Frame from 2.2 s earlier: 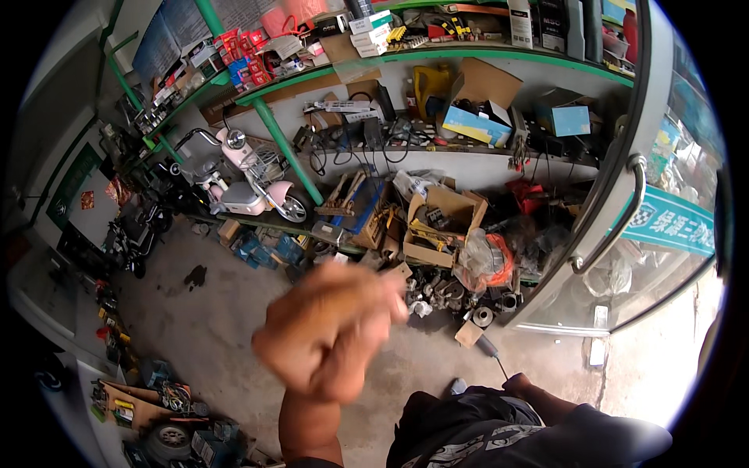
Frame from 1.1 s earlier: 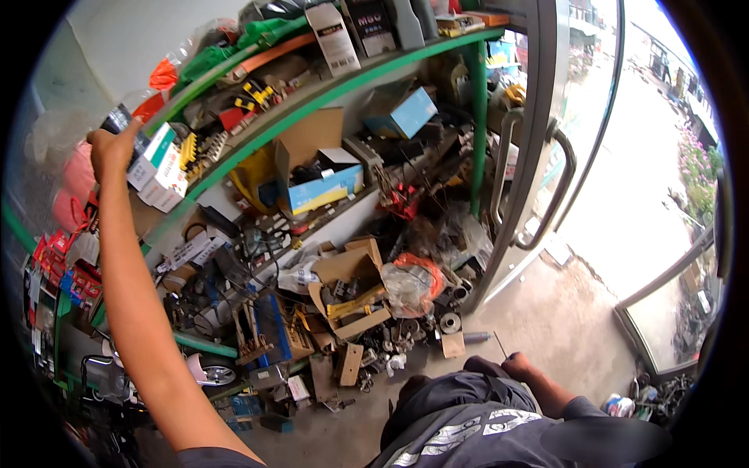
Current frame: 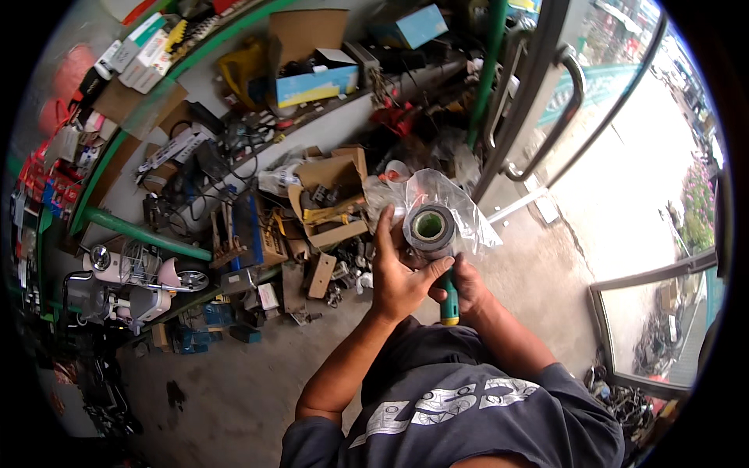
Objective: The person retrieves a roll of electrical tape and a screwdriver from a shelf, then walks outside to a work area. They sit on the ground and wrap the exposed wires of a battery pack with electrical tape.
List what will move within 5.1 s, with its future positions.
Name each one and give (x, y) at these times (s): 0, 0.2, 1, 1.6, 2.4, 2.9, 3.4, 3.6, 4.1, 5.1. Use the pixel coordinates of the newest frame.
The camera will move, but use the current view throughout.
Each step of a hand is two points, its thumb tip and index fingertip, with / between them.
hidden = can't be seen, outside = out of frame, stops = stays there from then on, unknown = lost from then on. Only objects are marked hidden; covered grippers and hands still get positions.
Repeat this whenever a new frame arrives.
screwdriver with green and yellow handle: (448, 298) (457, 302) (475, 293) (471, 289) (465, 279) (469, 285) (462, 299) (452, 299) (427, 290) (399, 300)
stack of tape rolls in clear plastic wrap: (431, 228) (441, 245) (454, 246) (455, 239) (443, 243) (449, 240) (432, 255) (416, 259) (382, 244) (360, 249)
left hand: (450, 259)/(393, 205) (462, 274)/(422, 222) (421, 233)/(424, 234) (414, 224)/(418, 228) (432, 240)/(423, 229) (366, 224)/(381, 221) (443, 287)/(417, 240) (436, 291)/(411, 247) (397, 278)/(383, 240) (373, 286)/(355, 236)
right hand: (461, 257)/(431, 253) (466, 263)/(434, 251) (486, 252)/(447, 230) (475, 230)/(431, 242) (458, 247)/(441, 247) (476, 239)/(445, 241) (457, 242)/(424, 264) (446, 248)/(416, 265) (422, 244)/(395, 259) (396, 267)/(373, 260)

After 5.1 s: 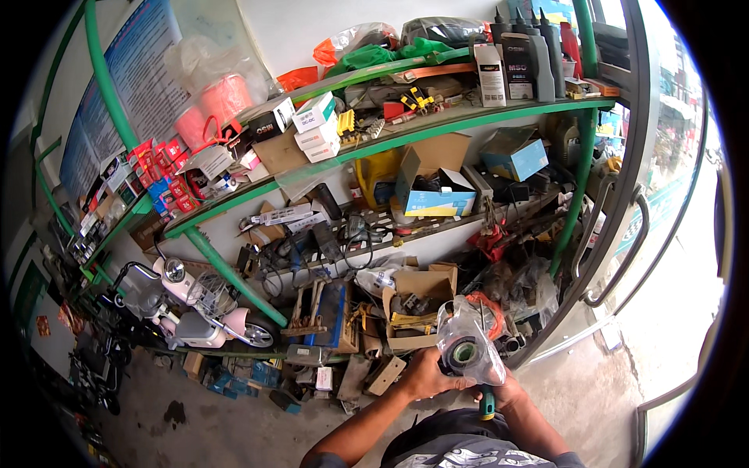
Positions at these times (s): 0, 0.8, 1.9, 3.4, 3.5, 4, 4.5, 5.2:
screwdriver with green and yellow handle: (486, 399) (502, 386) (538, 398) (682, 346) (685, 337) (708, 285) hidden hidden
stack of tape rolls in clear plastic wrap: (466, 352) (287, 82) (317, 80) hidden hidden hidden hidden hidden
single roll of black electrical tape: hidden (493, 370) hidden hidden hidden (709, 292) (702, 252) (693, 246)
left hand: (472, 383)/(464, 341) (299, 84)/(288, 88) (280, 85)/(262, 67) (693, 347)/(688, 349) (699, 337)/(694, 341) unknown
right hand: (493, 370)/(470, 364) (504, 373)/(487, 374) (537, 389)/(521, 384) (679, 344)/(674, 352) (683, 337)/(679, 343) (707, 284)/(706, 289) unknown

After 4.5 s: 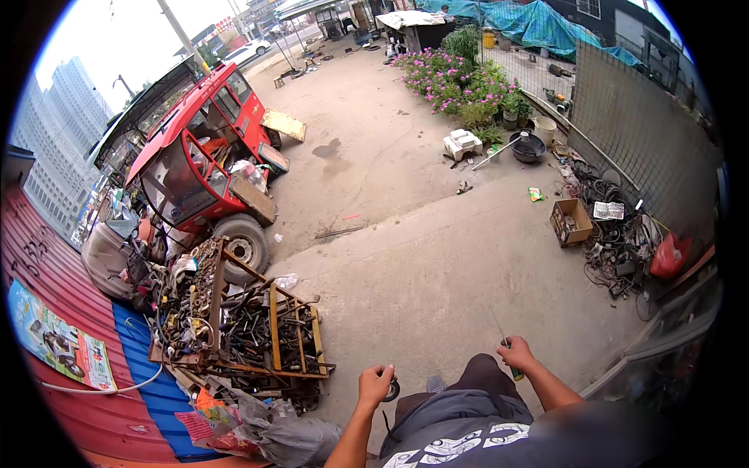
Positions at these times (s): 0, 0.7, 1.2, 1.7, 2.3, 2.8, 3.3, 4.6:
screwdriver with green and yellow handle: (508, 349) (490, 263) (472, 228) (445, 172) (429, 137) (407, 106) (390, 84) (369, 66)
single roll of black electrical tape: (390, 388) (356, 299) (344, 263) (345, 216) (344, 167) (338, 143) hidden hidden
left hand: (393, 364)/(393, 375) (369, 315)/(369, 322) (343, 252)/(344, 258) (341, 208)/(342, 212) (343, 161)/(345, 165) (338, 139)/(338, 142) (343, 118)/(343, 121) (330, 89)/(330, 90)
right hand: (499, 348)/(501, 346) (481, 263)/(485, 266) (464, 226)/(465, 227) (440, 174)/(442, 174) (425, 138)/(426, 137) (406, 124)/(411, 126) (387, 85)/(388, 85) (368, 67)/(368, 67)

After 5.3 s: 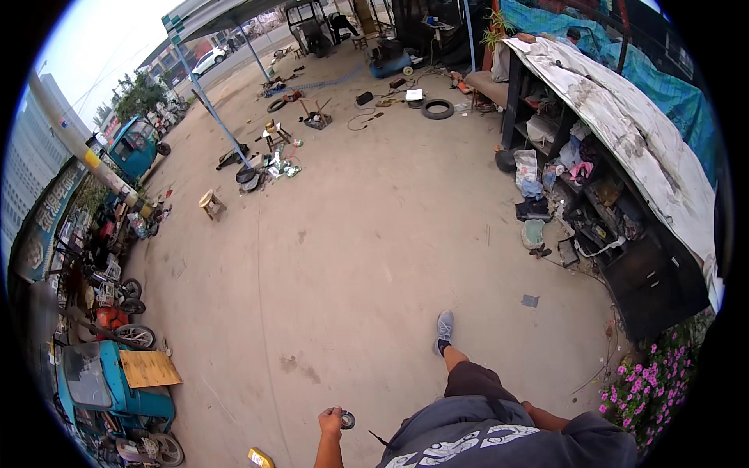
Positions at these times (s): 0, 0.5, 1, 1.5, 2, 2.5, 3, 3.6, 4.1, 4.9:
screwdriver with green and yellow handle: (533, 350) (498, 270) (472, 248) (450, 173) (441, 125) (435, 101) (431, 83) (423, 83) (418, 66) (411, 64)
single roll of black electrical tape: (346, 420) (336, 343) (330, 273) (333, 204) (334, 154) (335, 120) (339, 107) (344, 94) (350, 102) (377, 75)
left hand: (340, 409)/(342, 411) (365, 363)/(367, 368) (329, 261)/(330, 267) (332, 196)/(333, 201) (345, 156)/(345, 162) (334, 116)/(335, 120) (355, 105)/(357, 108) (343, 92)/(345, 95) (348, 101)/(349, 104) (373, 76)/(375, 78)
right hand: (507, 412)/(514, 414) (491, 269)/(493, 272) (465, 259)/(468, 261) (445, 177)/(445, 178) (437, 126)/(438, 127) (424, 117)/(422, 121) (428, 84)/(429, 85) (420, 84)/(420, 86) (415, 67)/(416, 68) (409, 64)/(412, 65)

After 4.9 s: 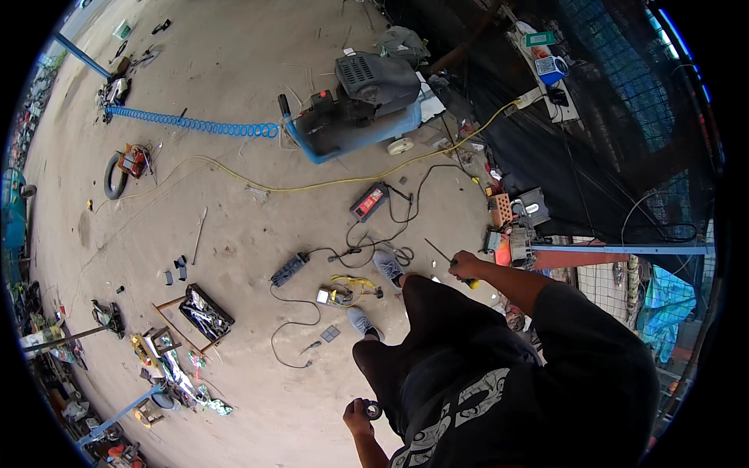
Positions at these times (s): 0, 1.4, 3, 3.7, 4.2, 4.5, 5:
single roll of black electrical tape: (371, 409) (327, 310) (316, 311) (319, 281) (317, 286) (319, 290) (321, 297)
black charger cable with spliced wires and connector: (345, 253) (345, 253) (339, 245) (314, 270) (315, 280) (315, 285) (315, 295)
left hand: (357, 400)/(362, 399) (333, 301)/(334, 299) (304, 303)/(307, 304) (311, 270)/(311, 269) (312, 276)/(310, 273) (317, 289)/(315, 290) (314, 297)/(312, 298)
right hand: (449, 271)/(454, 272) (428, 230)/(431, 227) (340, 233)/(335, 231) (314, 259)/(304, 256) (314, 267)/(308, 267) (315, 271)/(312, 272) (311, 279)/(309, 280)

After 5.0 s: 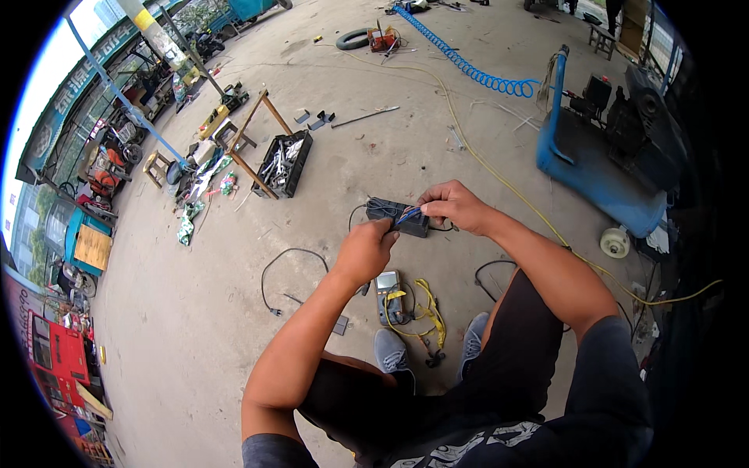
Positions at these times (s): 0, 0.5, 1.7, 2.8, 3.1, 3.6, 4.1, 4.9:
single roll of black electrical tape: (399, 251) (389, 261) (377, 249) (406, 215) (406, 210) (410, 206) (403, 199) (413, 194)
black charger cable with spliced wires and connector: (406, 215) (425, 230) (390, 234) (398, 259) (408, 276) (412, 311) stops
left hand: (394, 235)/(390, 236) (409, 233)/(408, 222) (383, 215)/(388, 219) (394, 247)/(394, 246) (398, 259)/(397, 256) (398, 204)/(395, 186) (393, 202)/(395, 187) (381, 195)/(396, 206)
right hand: (424, 210)/(417, 212) (434, 210)/(427, 206) (414, 200)/(413, 191) (418, 222)/(420, 207) (413, 217)/(417, 204) (419, 193)/(415, 190) (423, 189)/(411, 183) (419, 190)/(426, 195)

